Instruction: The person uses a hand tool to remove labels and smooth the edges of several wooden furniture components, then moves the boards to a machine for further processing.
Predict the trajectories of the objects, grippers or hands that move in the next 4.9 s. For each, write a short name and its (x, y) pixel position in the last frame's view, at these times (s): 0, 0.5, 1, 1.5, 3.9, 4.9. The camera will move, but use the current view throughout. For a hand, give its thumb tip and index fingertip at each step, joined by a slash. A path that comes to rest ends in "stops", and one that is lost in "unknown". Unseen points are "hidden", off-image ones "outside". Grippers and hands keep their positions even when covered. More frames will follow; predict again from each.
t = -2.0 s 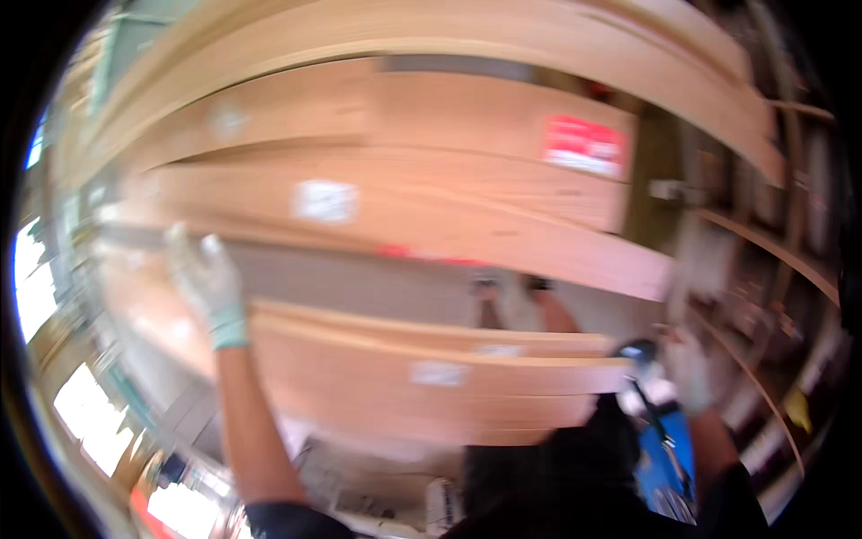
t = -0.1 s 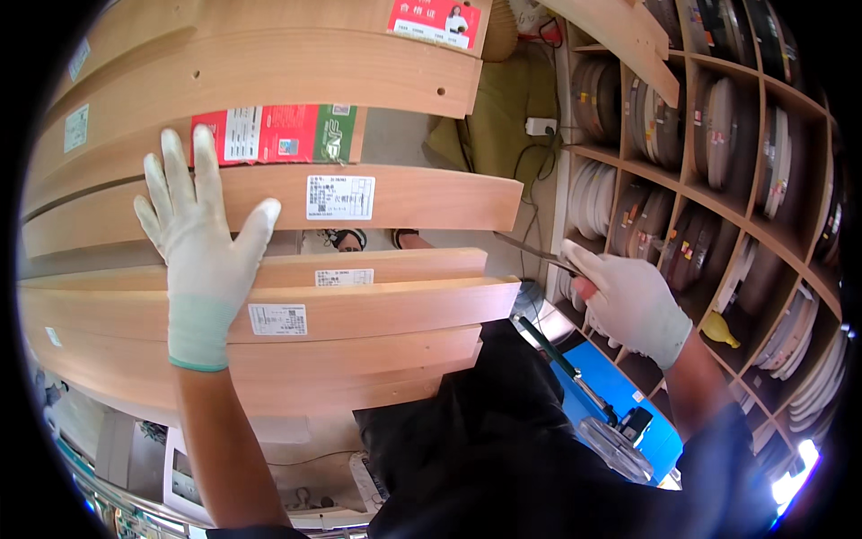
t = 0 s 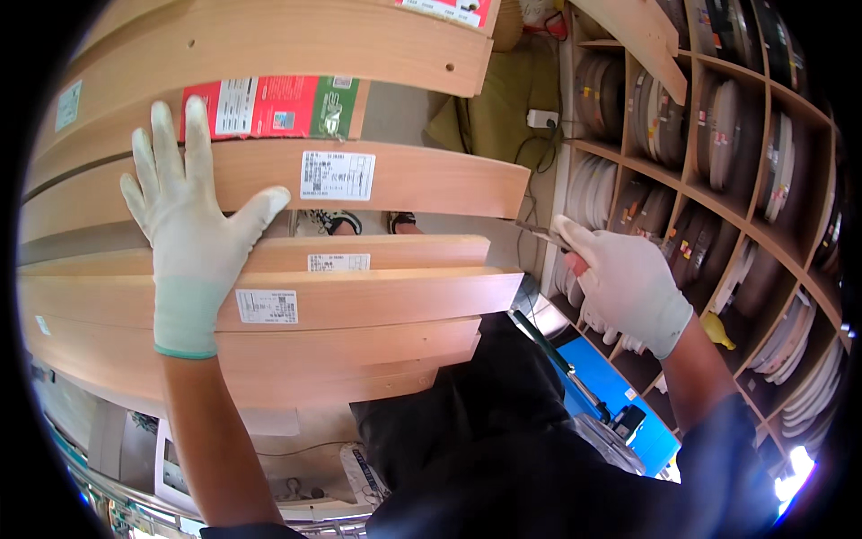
utility knife: (543, 236) (545, 231) (542, 230) (538, 226) (559, 246) hidden
left hand: (250, 181)/(193, 95) (267, 180)/(202, 89) (261, 188)/(200, 95) (264, 186)/(195, 98) (299, 375)/(300, 366) unknown
right hand: (571, 264)/(567, 230) (576, 253)/(567, 214) (568, 254)/(559, 215) (551, 237)/(543, 200) (520, 185)/(509, 196) (146, 381)/(140, 362)

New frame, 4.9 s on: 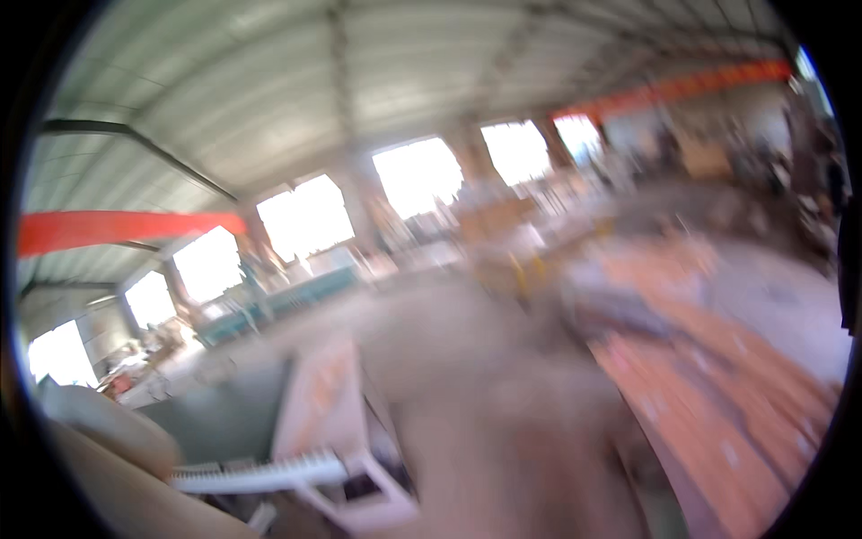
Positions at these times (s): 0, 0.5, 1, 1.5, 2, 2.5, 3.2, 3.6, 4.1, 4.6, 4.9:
bunch of short wooden boards: hidden (299, 377) (299, 377) (299, 377) (299, 377) (297, 381) (292, 389) (292, 383) (308, 376) (325, 369) (315, 373)
right hand: outside (503, 494)/(503, 491) (516, 490)/(515, 491) (409, 406)/(399, 404) (338, 407)/(325, 405) (327, 410)/(311, 412) (311, 409)/(303, 415) (312, 404)/(298, 410) (333, 376)/(326, 380) (362, 370)/(364, 375) (352, 376)/(352, 385)

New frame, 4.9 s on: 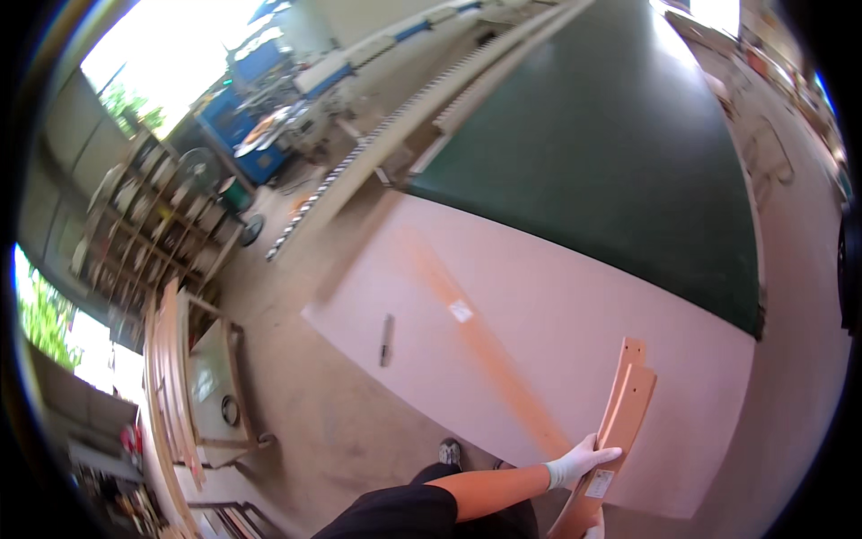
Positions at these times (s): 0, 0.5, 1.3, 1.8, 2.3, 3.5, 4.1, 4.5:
bunch of short wooden boards: (614, 438) (318, 426) (238, 450) (195, 408) (172, 374) stops
narrow wooden strip: (488, 353) (488, 353) (250, 357) (210, 317) (199, 305) (182, 356) (186, 373) (186, 373)
long wooden board: hidden (187, 383) (187, 383) (187, 383) (187, 383) (187, 383) (195, 355) (201, 352)
left hand: (616, 444)/(606, 437) (337, 421)/(350, 413) (238, 466)/(245, 460) (202, 437)/(207, 428) (173, 397)/(178, 394) (182, 392)/(187, 388) (210, 360)/(209, 374) (213, 364)/(211, 366)
right hand: (587, 513)/(587, 499) (615, 423)/(628, 401) (326, 382)/(320, 368) (255, 333)/(253, 322) (228, 310)/(228, 300) (186, 301)/(182, 306) (203, 333)/(197, 340) (218, 324)/(211, 329)

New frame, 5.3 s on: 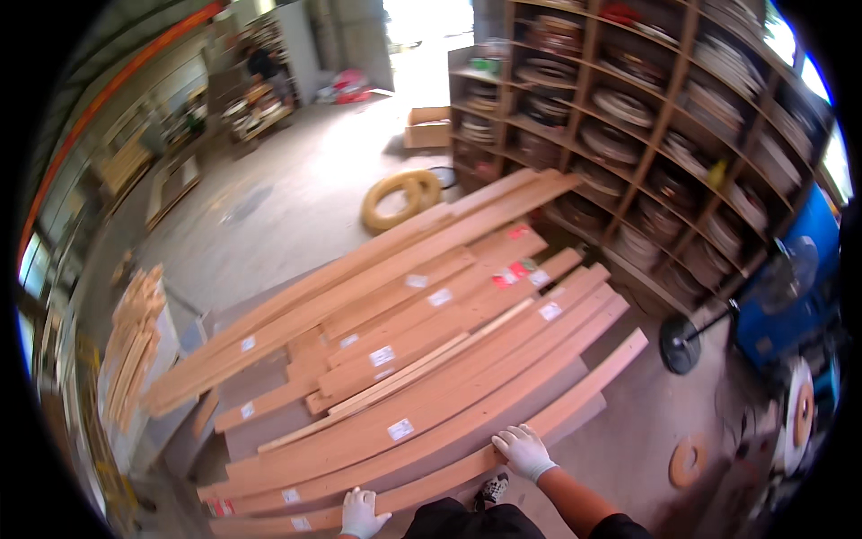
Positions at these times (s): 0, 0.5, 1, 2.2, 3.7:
long wooden board: (461, 472) (561, 452) (652, 501) (695, 499) (695, 508)
left hand: (388, 518)/(370, 495) (447, 502)/(452, 471) (627, 489)/(637, 465) (689, 492)/(695, 473) (679, 494)/(700, 468)
right hand: (504, 452)/(494, 435) (605, 470)/(623, 449) (686, 513)/(682, 514) (744, 508)/(738, 518) (726, 525)/(723, 523)

